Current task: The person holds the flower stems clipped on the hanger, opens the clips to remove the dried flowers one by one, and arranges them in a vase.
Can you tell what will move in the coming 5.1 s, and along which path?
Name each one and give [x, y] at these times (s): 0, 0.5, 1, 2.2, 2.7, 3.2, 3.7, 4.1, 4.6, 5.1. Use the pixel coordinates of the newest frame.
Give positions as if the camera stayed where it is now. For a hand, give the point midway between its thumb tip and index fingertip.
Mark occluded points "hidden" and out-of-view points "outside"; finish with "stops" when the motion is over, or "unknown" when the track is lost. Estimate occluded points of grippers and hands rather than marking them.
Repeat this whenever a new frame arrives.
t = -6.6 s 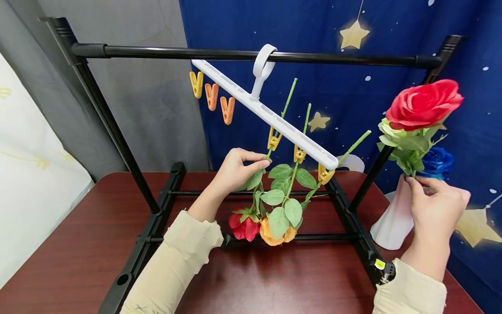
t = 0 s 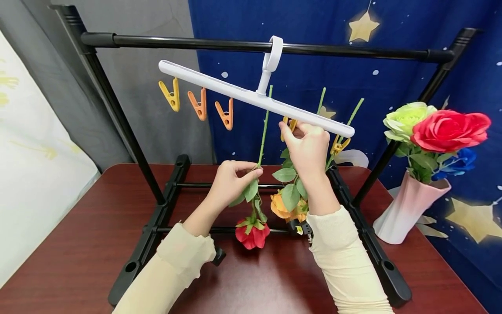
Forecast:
red rose with drooping petal: [255, 192] [238, 206] [218, 225] [250, 236] [255, 221] [261, 223] [283, 220] [303, 216] [329, 206] [348, 195]
leafy yellow-orange rose: [294, 181] [294, 181] [294, 181] [294, 181] [294, 181] [294, 181] [294, 181] [294, 181] [294, 181] [303, 163]
left hand: [258, 170] [246, 185] [229, 207] [266, 224] [269, 224] [264, 214] [252, 191] [255, 170] [280, 148] [298, 146]
right hand: [280, 132] [282, 127] [285, 130] [267, 211] [271, 218] [279, 216] [305, 210] [334, 204] [370, 197] [394, 188]

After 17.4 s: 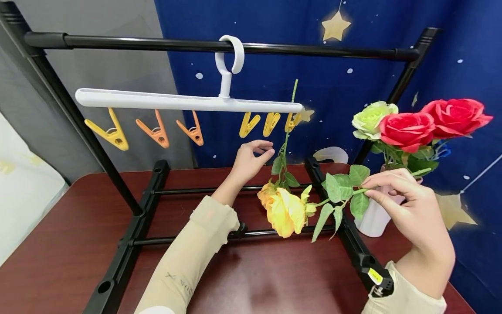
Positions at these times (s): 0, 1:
leafy yellow-orange rose: [327, 198] [356, 174]
left hand: [270, 148] [295, 155]
right hand: [363, 192] [376, 173]

